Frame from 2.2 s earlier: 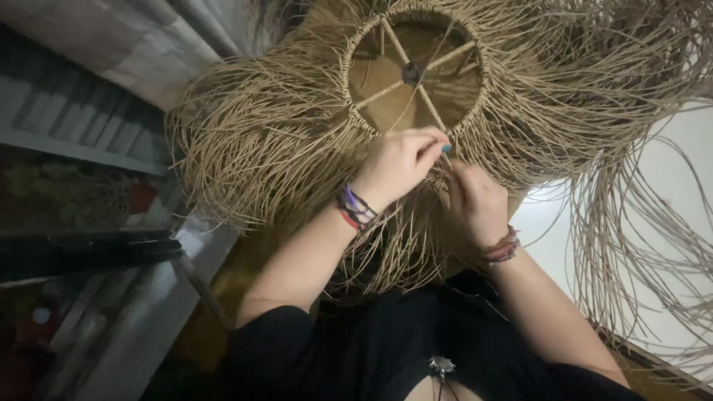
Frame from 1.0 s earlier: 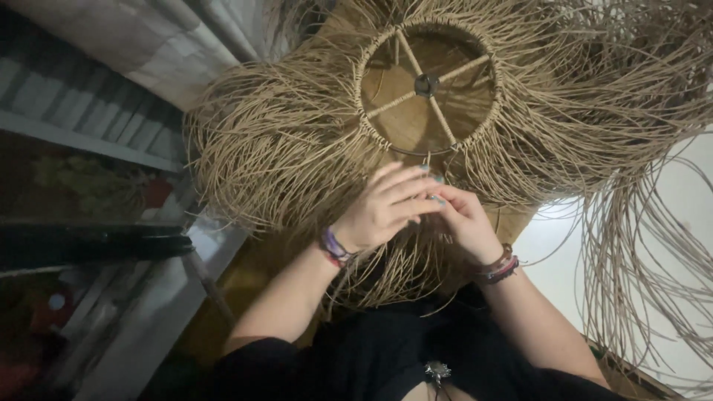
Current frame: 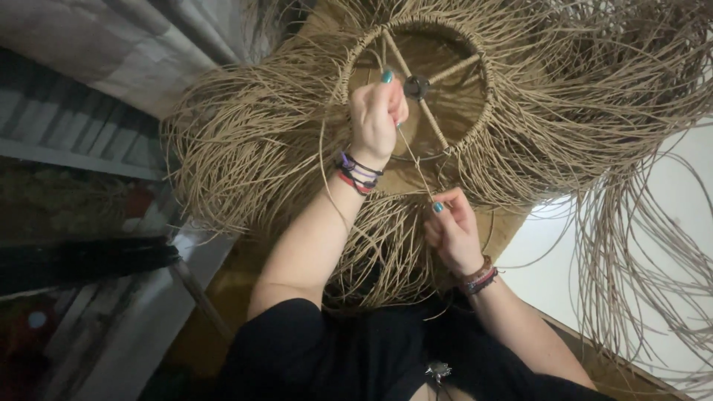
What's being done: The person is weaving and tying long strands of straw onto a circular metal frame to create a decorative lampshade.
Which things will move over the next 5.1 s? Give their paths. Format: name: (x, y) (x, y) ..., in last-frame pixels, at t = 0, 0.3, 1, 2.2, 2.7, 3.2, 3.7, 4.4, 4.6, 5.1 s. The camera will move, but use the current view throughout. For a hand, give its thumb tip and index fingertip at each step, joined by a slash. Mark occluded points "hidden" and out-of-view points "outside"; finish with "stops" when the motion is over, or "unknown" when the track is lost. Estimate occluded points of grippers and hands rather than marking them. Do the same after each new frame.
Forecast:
straw strand: (417, 163) (420, 167) (418, 223) hidden hidden hidden hidden hidden hidden hidden
straw strand: hidden hidden hidden hidden hidden (628, 236) (680, 210) (586, 256) (562, 274) (571, 296)
left hand: (388, 75)/(384, 117) (371, 100)/(380, 139) (423, 163)/(422, 151) (302, 234)/(303, 218) (569, 268)/(588, 263) (621, 238)/(615, 238) (669, 217)/(690, 216) (545, 233)/(562, 220) (473, 180)/(491, 189) (524, 319)/(554, 298)
right hand: (439, 204)/(437, 198) (439, 204)/(433, 196) (419, 229)/(419, 221) (363, 250)/(359, 207) (601, 283)/(608, 263) (609, 293)/(613, 280) (617, 298)/(620, 285) outside (701, 297)/(686, 294) (586, 301)/(551, 305)

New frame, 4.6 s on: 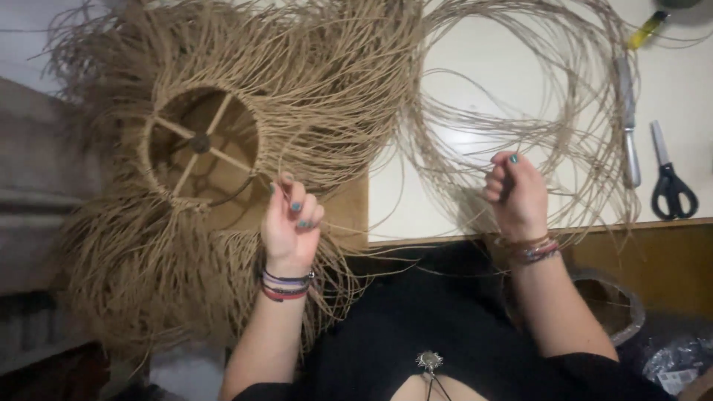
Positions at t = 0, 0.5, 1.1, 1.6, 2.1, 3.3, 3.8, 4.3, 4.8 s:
straw strand: (396, 206) (393, 221) (375, 257) (316, 222) (318, 251) (323, 244) (308, 251) (326, 245) (267, 279)
left hand: (276, 183)/(289, 181) (384, 260)/(393, 229) (368, 271)/(374, 280) (219, 218)/(236, 202) (223, 210)/(251, 201) (289, 215)/(322, 211) (212, 236)/(216, 235) (298, 269)/(304, 253) (205, 319)/(216, 313)
right hand: (509, 156)/(498, 160) (389, 220)/(377, 238) (377, 185)/(356, 183) (347, 222)/(337, 221) (383, 222)/(363, 222) (345, 238)/(355, 258) (385, 232)/(386, 232) (355, 234)/(349, 234) (344, 259)/(365, 268)

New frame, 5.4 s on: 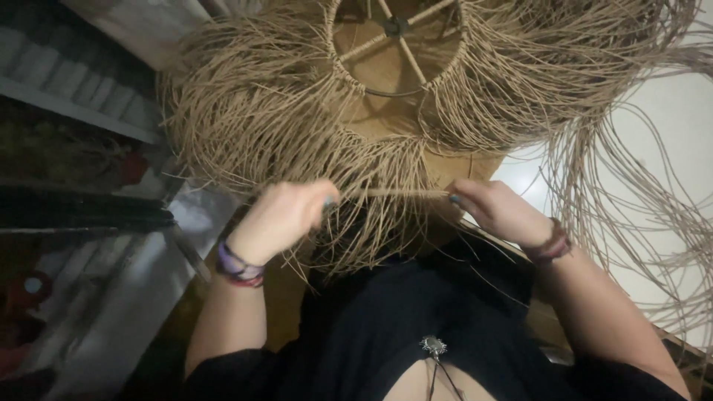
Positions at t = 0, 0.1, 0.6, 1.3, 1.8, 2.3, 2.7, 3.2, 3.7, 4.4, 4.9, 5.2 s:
straw strand: (373, 193) (383, 213) (392, 83) (409, 125) (413, 120) (408, 129) (398, 115) (375, 96) (394, 99) (391, 141) (397, 258) (407, 270)
left hand: (325, 196)/(337, 200) (325, 230)/(351, 205) (396, 113)/(391, 68) (420, 180)/(429, 167) (422, 80)/(428, 80) (325, 148)/(335, 138) (406, 154)/(415, 153) (387, 65)/(388, 116) outside/(358, 39) (351, 167)/(366, 208) (392, 102)/(409, 108) (374, 91)/(387, 90)
right hand: (454, 201)/(452, 202) (463, 197)/(453, 202) (421, 87)/(415, 72) (427, 152)/(410, 135) (424, 132)/(417, 123) (420, 138)/(411, 146) (410, 140)/(396, 145) (411, 119)/(411, 128) (411, 146)/(408, 148) (395, 158)/(383, 153) (394, 173)/(395, 159) (420, 126)/(407, 101)

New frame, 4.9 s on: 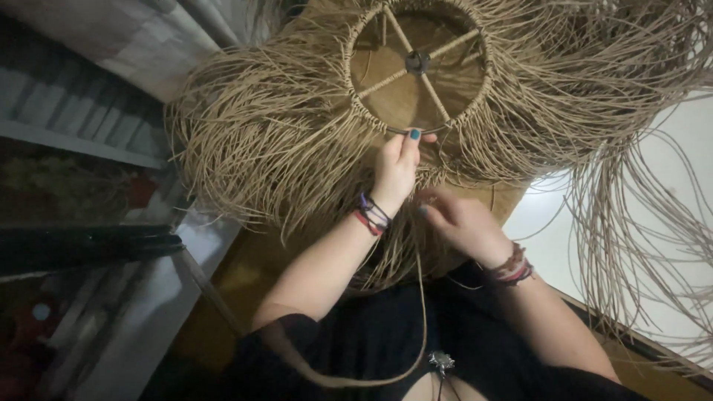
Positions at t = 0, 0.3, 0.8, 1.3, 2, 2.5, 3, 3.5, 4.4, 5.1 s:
straw strand: (422, 295) (436, 312) (321, 183) hidden hidden hidden hidden hidden hidden hidden
straw strand: hidden hidden hidden hidden hidden (590, 181) (596, 187) (626, 257) (559, 310) (498, 257)
left hand: (413, 133)/(431, 138) (397, 125)/(409, 122) (301, 206)/(306, 193) (477, 219)/(487, 213) (597, 223)/(605, 215) (588, 180)/(582, 179) (614, 173)/(603, 176) (600, 224)/(595, 220) (538, 285)/(543, 277) (407, 118)/(440, 122)
right hand: (417, 207)/(417, 190) (447, 164)/(434, 140) (401, 151)/(386, 129) (475, 224)/(469, 193) (601, 276)/(614, 256) (626, 283)/(629, 269) (608, 282)/(609, 271) (685, 276)/(661, 235) (611, 230)/(600, 239) (619, 259)/(602, 252)

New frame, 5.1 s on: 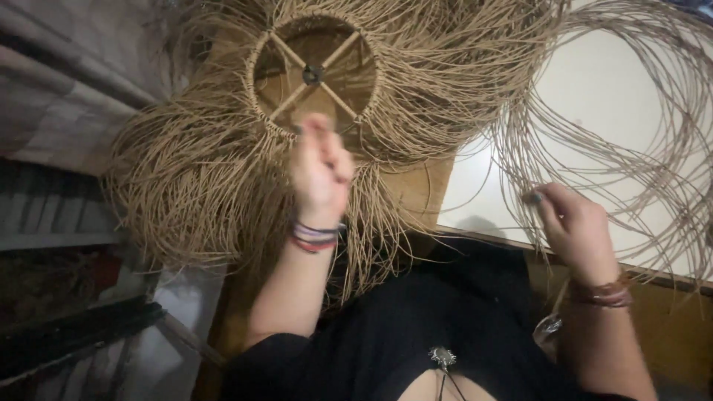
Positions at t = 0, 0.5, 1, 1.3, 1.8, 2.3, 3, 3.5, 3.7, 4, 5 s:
straw strand: (429, 228) (437, 195) (448, 192) (435, 190) (420, 180) (448, 225) (466, 239) (414, 232) (390, 230) (367, 224) (357, 140)
left hand: (301, 128)/(331, 124) (413, 165)/(431, 150) (433, 159)/(454, 158) (393, 115)/(412, 111) (354, 111)/(371, 107) (414, 186)/(397, 139) (423, 205)/(426, 208) (381, 227)/(384, 227) (347, 232)/(359, 226) (323, 228)/(335, 225) (324, 152)/(327, 147)
right hand: (538, 198)/(524, 197) (455, 215)/(447, 223) (461, 209)/(456, 192) (465, 204)/(446, 210) (471, 210)/(467, 223) (483, 226)/(480, 229) (544, 223)/(507, 225) (472, 254)/(465, 250) (456, 233)/(452, 231) (438, 225)/(435, 224) (354, 150)/(364, 109)

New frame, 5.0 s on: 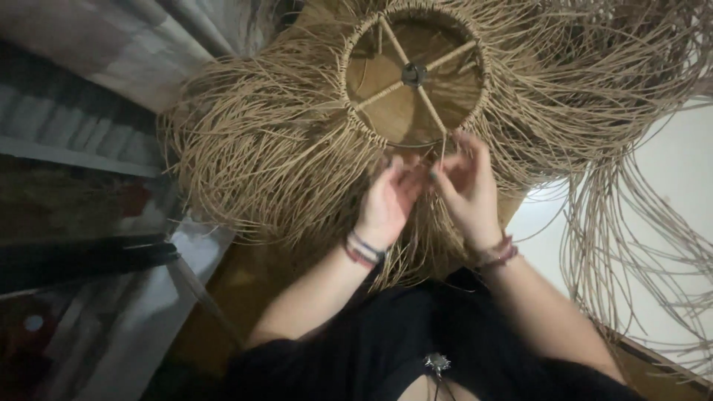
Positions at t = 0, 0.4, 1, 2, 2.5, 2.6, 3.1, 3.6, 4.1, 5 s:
straw strand: (439, 159) (435, 165) (442, 170) (424, 174) (415, 138) (411, 136) (412, 177) (409, 194) (409, 212) (257, 246)
left hand: (398, 160)/(404, 156) (455, 194)/(465, 188) (466, 132)/(469, 120) (406, 159)/(420, 185) (410, 64)/(409, 106) (391, 45)/(400, 87) (431, 225)/(419, 229) (404, 153)/(426, 147) (415, 152)/(418, 143) (343, 219)/(355, 213)
right hand: (434, 170)/(459, 131) (444, 203)/(442, 201) (449, 194)/(439, 192) (432, 190)/(424, 179) (436, 194)/(429, 191) (434, 198)/(431, 197) (422, 204)/(403, 182) (406, 207)/(409, 214) (423, 173)/(425, 141) (380, 227)/(375, 188)

